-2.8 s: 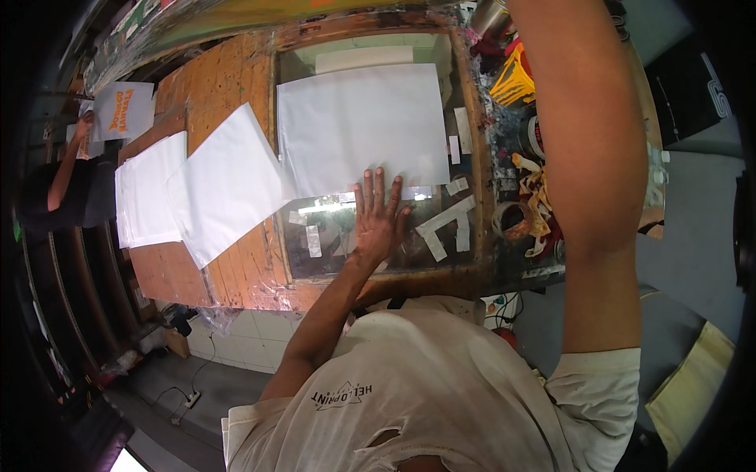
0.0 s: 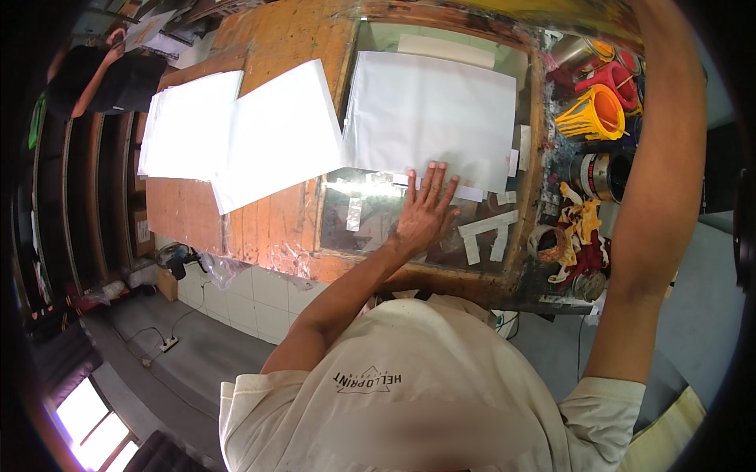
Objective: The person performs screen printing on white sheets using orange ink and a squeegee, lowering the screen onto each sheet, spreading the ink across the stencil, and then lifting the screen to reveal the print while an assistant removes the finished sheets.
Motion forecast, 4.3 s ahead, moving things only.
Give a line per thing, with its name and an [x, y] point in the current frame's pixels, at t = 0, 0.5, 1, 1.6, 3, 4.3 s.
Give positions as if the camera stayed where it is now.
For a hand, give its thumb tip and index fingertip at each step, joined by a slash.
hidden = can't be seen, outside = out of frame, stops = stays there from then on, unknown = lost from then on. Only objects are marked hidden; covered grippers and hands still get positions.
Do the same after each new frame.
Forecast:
screen printing frame with orange ink: hidden hidden outside [438, 106] [428, 98] outside
wooden squeegee: hidden hidden hidden [439, 172] [440, 156] outside
white sheet: [432, 120] [432, 120] [436, 120] hidden hidden [209, 126]
left hand: [456, 211]/[450, 174] [425, 210]/[411, 173] [424, 204]/[415, 166] [377, 199]/[395, 205] [388, 206]/[386, 210] [302, 139]/[288, 136]

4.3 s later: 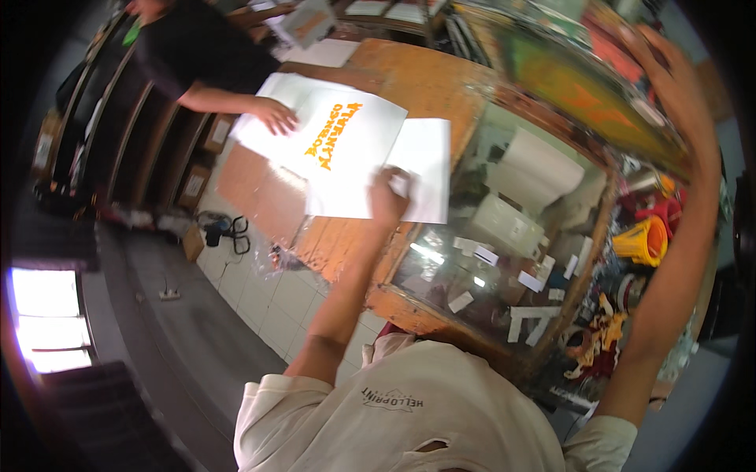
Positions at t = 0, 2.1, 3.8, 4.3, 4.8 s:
screen printing frame with orange ink: [567, 83] [575, 107] [579, 108] [614, 136] [642, 163]
white sheet: [396, 175] [513, 205] [517, 209] stops
left hand: [408, 183]/[398, 174] [509, 292]/[521, 264] stops
right hand: [626, 34]/[630, 30] [636, 66]/[629, 60] [633, 74]/[624, 70] unknown

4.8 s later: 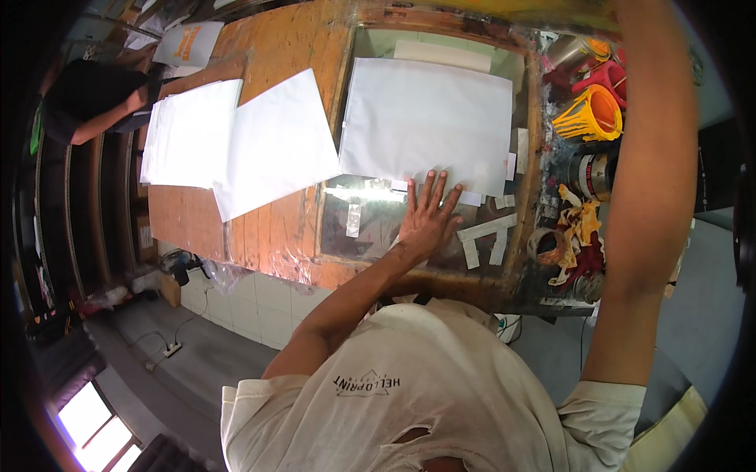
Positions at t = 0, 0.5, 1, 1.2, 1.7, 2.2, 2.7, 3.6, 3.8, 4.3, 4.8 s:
screen printing frame with orange ink: [532, 9] [435, 108] [430, 109] [431, 109] [430, 108] [428, 104] [431, 35] [389, 27] [409, 92] [437, 104] [433, 106]
wooden squeegee: hidden [433, 181] [430, 176] [439, 121] [457, 43] [442, 190] outside outside [465, 164] [418, 196] [421, 204]
white sheet: [428, 125] hidden hidden hidden hidden hidden [429, 128] [210, 119] stops
translucent plastic solvent bottle: hidden [649, 235] [649, 235] [649, 235] [649, 235] [649, 235] [649, 235] [649, 235] [649, 235] [649, 235] [628, 233]
left hand: [458, 219]/[459, 187] [373, 219]/[390, 203] [383, 205]/[395, 211] [383, 206]/[393, 214] [382, 214]/[391, 222] [388, 209]/[392, 209] [355, 112]/[347, 120] [431, 173]/[413, 140] [434, 191]/[440, 183] [405, 192]/[411, 189] [407, 198]/[412, 195]

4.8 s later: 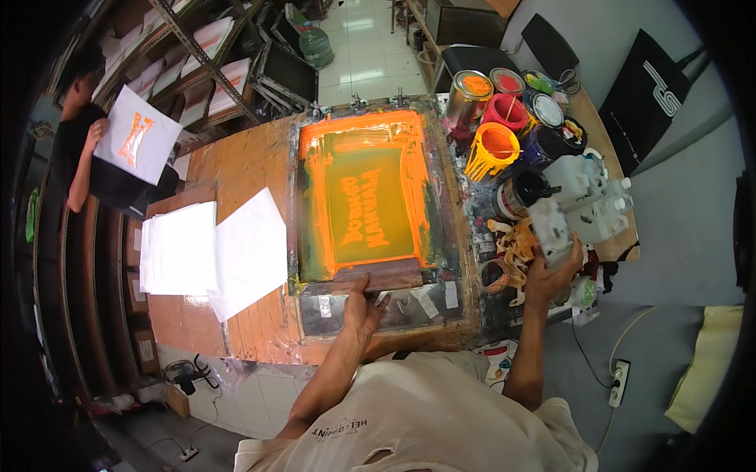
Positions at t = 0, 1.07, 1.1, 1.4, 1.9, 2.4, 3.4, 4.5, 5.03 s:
wooden squeegee: [378, 278] [380, 276] [381, 274] [371, 275] [373, 273] [375, 271] [366, 146] [347, 120] [343, 125]
translucent plastic solvent bottle: [550, 229] [452, 167] [457, 171] [512, 207] [567, 216] [573, 219] stops
left hand: [364, 276]/[370, 273] [368, 279]/[372, 274] [368, 278]/[372, 274] [356, 274]/[368, 276] [355, 272]/[367, 274] [357, 270]/[373, 269] [357, 293]/[367, 292] [355, 300]/[360, 298] [352, 300]/[357, 296]
right hand: [538, 241]/[574, 233] [421, 160]/[436, 131] [426, 161]/[444, 130] [497, 221]/[541, 201] [564, 218]/[589, 225] [384, 274]/[372, 264] [371, 146]/[357, 131] [348, 124]/[334, 111] [343, 127]/[333, 115]

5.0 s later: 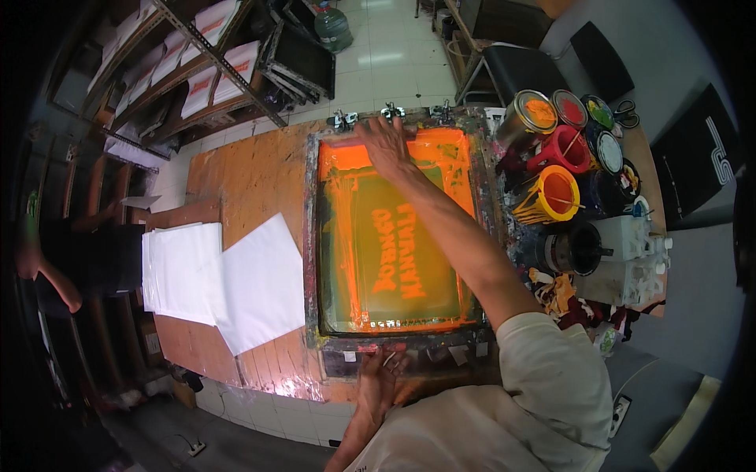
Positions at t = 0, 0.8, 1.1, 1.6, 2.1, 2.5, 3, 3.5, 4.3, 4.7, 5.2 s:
screen printing frame with orange ink: [398, 234] [397, 231] [397, 233] [394, 232] [392, 233] [391, 233] [391, 238] [381, 268] [312, 227] [289, 238] [351, 232]
wooden squeegee: [372, 138] [421, 170] [413, 142] [376, 134] [380, 141] [406, 161] [390, 185] [399, 324] [353, 178] [331, 188] [287, 205]
white sheet: [261, 284] [261, 284] [261, 284] [261, 284] [261, 284] [261, 284] [261, 284] [261, 284] [264, 284] [301, 270] [374, 243]
left hand: [380, 349]/[384, 343] [375, 344]/[384, 344] [374, 347]/[386, 346] [377, 348]/[386, 345] [383, 349]/[386, 346] [382, 347]/[388, 345] [382, 344]/[389, 340] [380, 350]/[387, 339] [311, 291]/[312, 291] [372, 281]/[363, 265] [423, 276]/[420, 250]
right hand: [372, 140]/[359, 125] [426, 177]/[413, 157] [420, 144]/[403, 125] [378, 139]/[361, 124] [384, 142]/[371, 126] [412, 173]/[395, 149] [398, 189]/[378, 173] [400, 329]/[394, 305] [334, 197]/[378, 145] [293, 181]/[397, 161] [338, 162]/[391, 195]

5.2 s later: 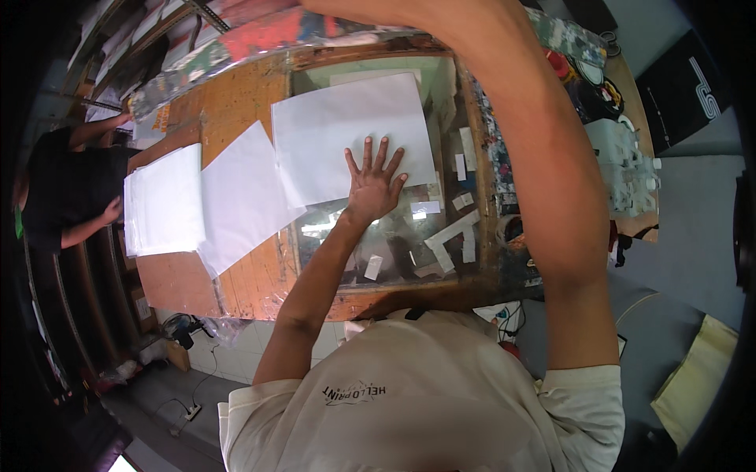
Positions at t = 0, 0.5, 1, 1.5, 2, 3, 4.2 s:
screen printing frame with orange ink: [319, 33] [324, 31] [302, 41] [310, 37] [305, 41] [373, 137] [372, 135]
wooden squeegee: [266, 7] hidden hidden hidden hidden [383, 200] [366, 66]
white sheet: [352, 139] [372, 144] [374, 147] [377, 147] [375, 147] hidden hidden
left hand: [404, 176]/[400, 150] [417, 218]/[405, 189] [417, 224]/[409, 195] [418, 225]/[413, 196] [422, 226]/[416, 197] [344, 231]/[361, 229] [352, 240]/[362, 245]
right hand: outside/[356, 3] outside outside outside outside [389, 200]/[365, 171] [373, 68]/[346, 47]

